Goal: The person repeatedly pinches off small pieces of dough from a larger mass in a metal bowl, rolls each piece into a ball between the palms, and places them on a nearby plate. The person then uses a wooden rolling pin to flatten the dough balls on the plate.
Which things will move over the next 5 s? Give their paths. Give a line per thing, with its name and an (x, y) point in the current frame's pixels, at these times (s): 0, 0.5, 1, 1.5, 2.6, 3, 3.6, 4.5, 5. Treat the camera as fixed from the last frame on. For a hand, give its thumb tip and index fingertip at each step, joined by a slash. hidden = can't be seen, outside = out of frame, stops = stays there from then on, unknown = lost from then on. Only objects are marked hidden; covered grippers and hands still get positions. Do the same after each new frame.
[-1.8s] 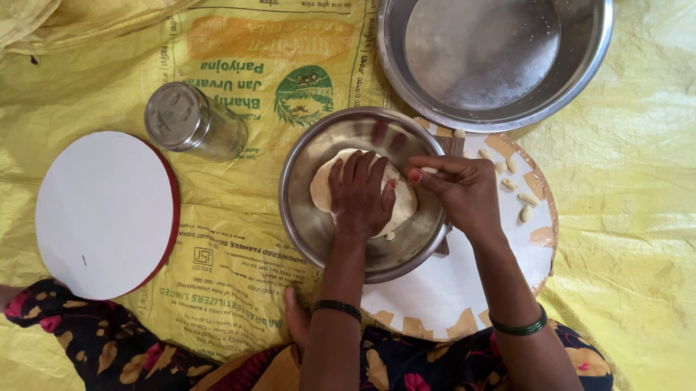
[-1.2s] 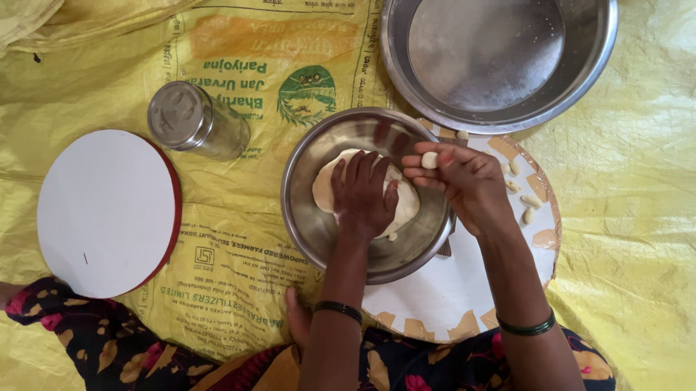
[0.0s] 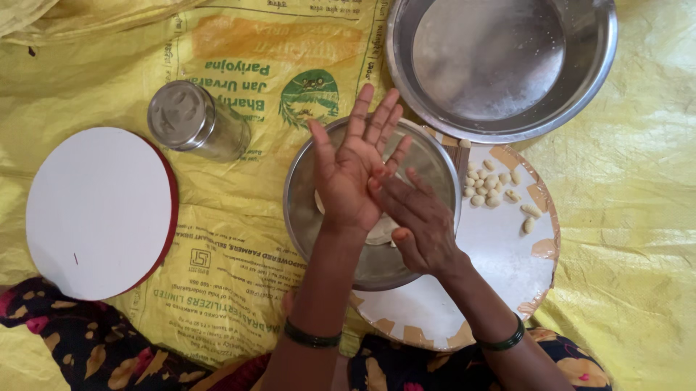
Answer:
left hand: (311, 130)/(377, 90) (326, 133)/(392, 100) (413, 203)/(400, 158) (417, 205)/(401, 166) (408, 213)/(389, 159) (406, 210)/(393, 164) (407, 215)/(389, 154) (414, 204)/(395, 170) (395, 172)/(386, 155)
right hand: (393, 229)/(373, 184) (399, 229)/(379, 191) (503, 170)/(502, 157) (517, 168)/(509, 158) (405, 189)/(395, 179) (402, 195)/(395, 184) (402, 198)/(390, 180) (435, 189)/(432, 169) (434, 189)/(428, 168)

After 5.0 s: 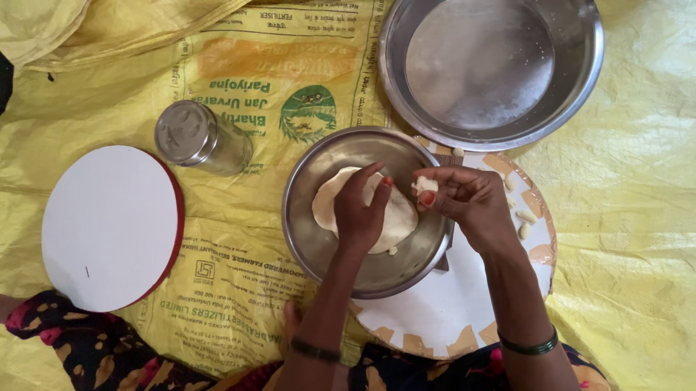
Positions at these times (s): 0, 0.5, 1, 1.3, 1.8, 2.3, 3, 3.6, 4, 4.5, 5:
small dough ball: (425, 186) (429, 193) (430, 195) (442, 187) (438, 183) (432, 188) (433, 185) (417, 196) (422, 185) (416, 193) (423, 187)
left hand: (388, 182)/(380, 165) (417, 192)/(424, 200) (408, 197)/(414, 199) (397, 194)/(399, 194) (386, 199)/(384, 184) (399, 199)/(389, 177) stops
right hand: (424, 197)/(419, 177) (425, 204)/(419, 183) (424, 204)/(424, 194) (453, 194)/(440, 186) (441, 179)/(429, 174) (427, 189)/(421, 183) (427, 188)/(426, 183) (426, 197)/(414, 183) (424, 194)/(414, 176) (430, 186)/(418, 182) (426, 193)/(417, 175)

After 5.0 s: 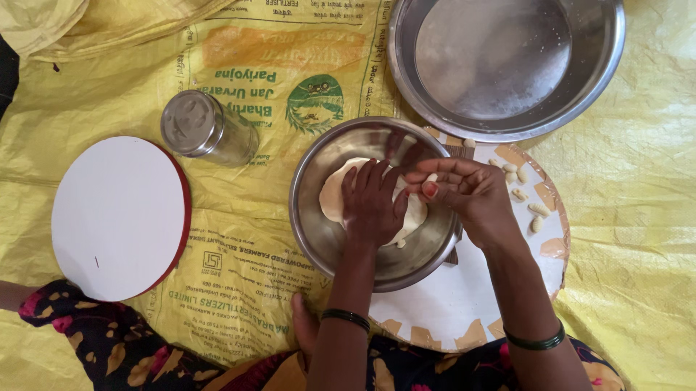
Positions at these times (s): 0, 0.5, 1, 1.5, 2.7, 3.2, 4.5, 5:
small dough ball: (431, 179) (429, 176) (375, 189) hidden hidden (429, 177) (455, 175) (440, 182)
left hand: (406, 192)/(397, 169) (404, 191)/(395, 167) (317, 149)/(364, 106) (307, 140)/(370, 93) (392, 190)/(399, 185) (408, 182)/(410, 174) (392, 190)/(388, 191) (374, 151)/(404, 134)
right hand: (434, 186)/(426, 168) (431, 184)/(421, 165) (375, 233)/(379, 176) (394, 245)/(372, 197) (432, 185)/(424, 167) (431, 188)/(421, 165) (453, 175)/(449, 161) (433, 182)/(422, 169)

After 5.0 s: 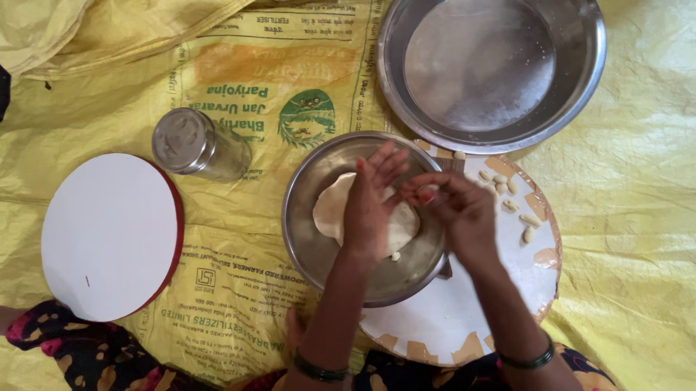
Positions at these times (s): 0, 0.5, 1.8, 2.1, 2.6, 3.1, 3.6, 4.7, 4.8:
small dough ball: (426, 191) hidden hidden hidden hidden hidden (506, 180) (464, 186) (464, 186)
left hand: (361, 162)/(391, 145) (337, 141)/(400, 104) (329, 148)/(397, 107) (322, 150)/(387, 109) (333, 148)/(400, 110) (344, 153)/(385, 130) (408, 225)/(390, 181) (407, 225)/(378, 171) (395, 225)/(375, 168)
right hand: (419, 192)/(409, 179) (412, 254)/(392, 203) (410, 247)/(393, 201) (408, 245)/(391, 203) (408, 256)/(387, 206) (424, 216)/(411, 202) (505, 179)/(505, 168) (414, 208)/(404, 196) (394, 220)/(385, 195)

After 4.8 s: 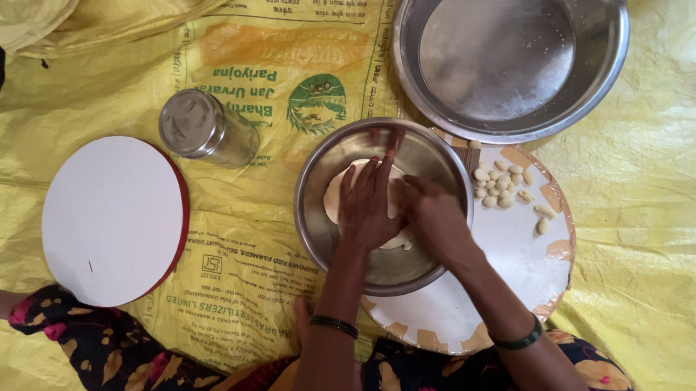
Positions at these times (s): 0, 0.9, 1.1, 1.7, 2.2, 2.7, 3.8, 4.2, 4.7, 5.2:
small dough ball: hidden hidden hidden (412, 191) (427, 187) (431, 186) (437, 182) (433, 179) (427, 179) (427, 170)
left hand: (406, 214)/(387, 155) (402, 212)/(394, 158) (406, 213)/(392, 159) (415, 211)/(403, 171) (414, 211)/(399, 172) stops
right hand: (407, 208)/(397, 183) (403, 199)/(402, 192) (410, 199)/(398, 186) (413, 197)/(412, 183) (424, 188)/(416, 176) (428, 186)/(419, 174) (435, 182)/(430, 168) (430, 185)/(422, 169) (435, 175)/(425, 163) (437, 177)/(428, 155)

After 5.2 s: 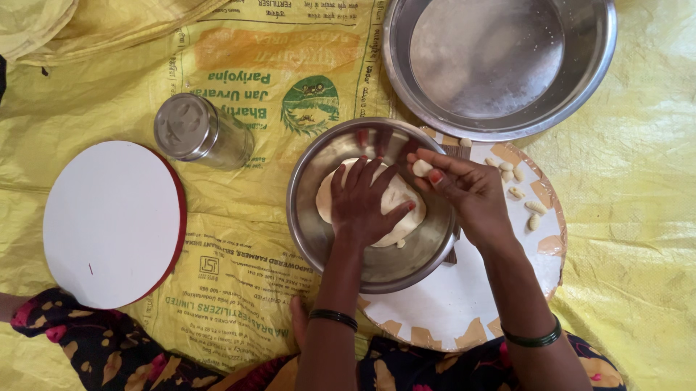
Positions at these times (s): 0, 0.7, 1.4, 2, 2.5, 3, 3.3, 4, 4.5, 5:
small dough ball: (422, 168) (423, 185) (435, 179) (445, 173) (444, 178) (454, 180) (474, 165) (451, 171) hidden hidden
left hand: (412, 206)/(394, 166) (413, 206)/(394, 165) (413, 206)/(394, 165) (429, 174)/(429, 178) (429, 178)/(435, 181) (430, 178)/(434, 186) (427, 177)/(433, 184) (390, 202)/(395, 188) (336, 120)/(394, 90) (346, 129)/(409, 94)
right hand: (431, 175)/(423, 153) (422, 185)/(418, 176) (426, 182)/(422, 167) (441, 182)/(438, 165) (436, 189)/(433, 167) (442, 185)/(443, 174) (464, 166)/(460, 163) (460, 170)/(452, 162) (399, 221)/(388, 184) (414, 217)/(411, 167)

